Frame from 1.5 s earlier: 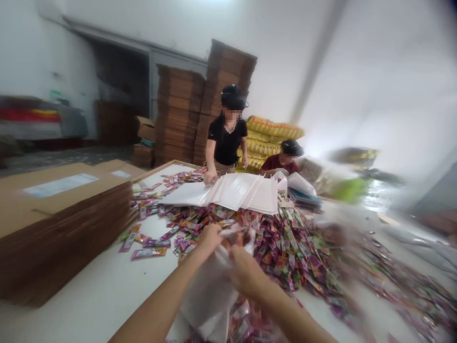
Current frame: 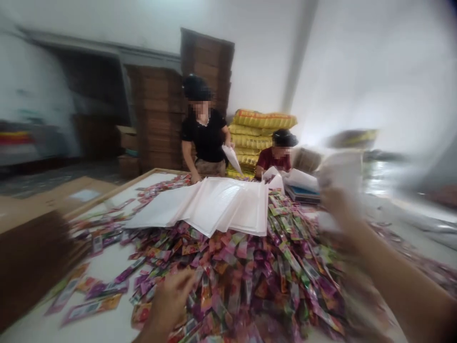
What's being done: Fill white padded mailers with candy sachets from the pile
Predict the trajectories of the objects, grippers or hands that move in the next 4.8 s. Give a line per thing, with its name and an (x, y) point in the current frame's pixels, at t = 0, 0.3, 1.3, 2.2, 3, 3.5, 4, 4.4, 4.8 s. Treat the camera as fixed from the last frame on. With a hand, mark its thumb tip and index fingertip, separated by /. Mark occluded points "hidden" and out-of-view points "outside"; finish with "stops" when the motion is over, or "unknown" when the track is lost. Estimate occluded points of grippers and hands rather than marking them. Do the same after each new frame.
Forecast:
stack of white padded mailers: (182, 205) (187, 203) outside outside outside outside outside outside outside
handful of candy sachets: hidden hidden hidden hidden (252, 331) (236, 325) (212, 317) outside outside
left hand: (194, 279)/(196, 280) (183, 212)/(180, 214) outside outside/(238, 326) outside outside unknown

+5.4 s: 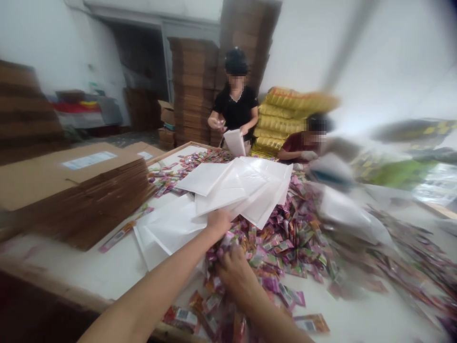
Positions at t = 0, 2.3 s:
white padded mailer: (228, 191) (171, 251)
handful of candy sachets: (225, 250) (202, 213)
left hand: (230, 221)/(228, 221) (201, 256)/(205, 258)
right hand: (221, 271)/(219, 263) (185, 238)/(180, 235)

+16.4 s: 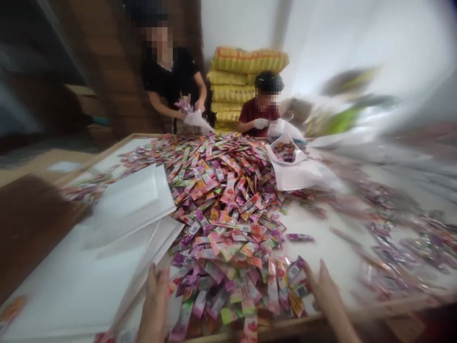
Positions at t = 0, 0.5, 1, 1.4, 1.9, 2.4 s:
white padded mailer: (150, 262) (150, 262) (150, 262) (150, 262) (140, 264) (185, 256)
handful of candy sachets: hidden hidden hidden hidden (226, 224) (299, 207)

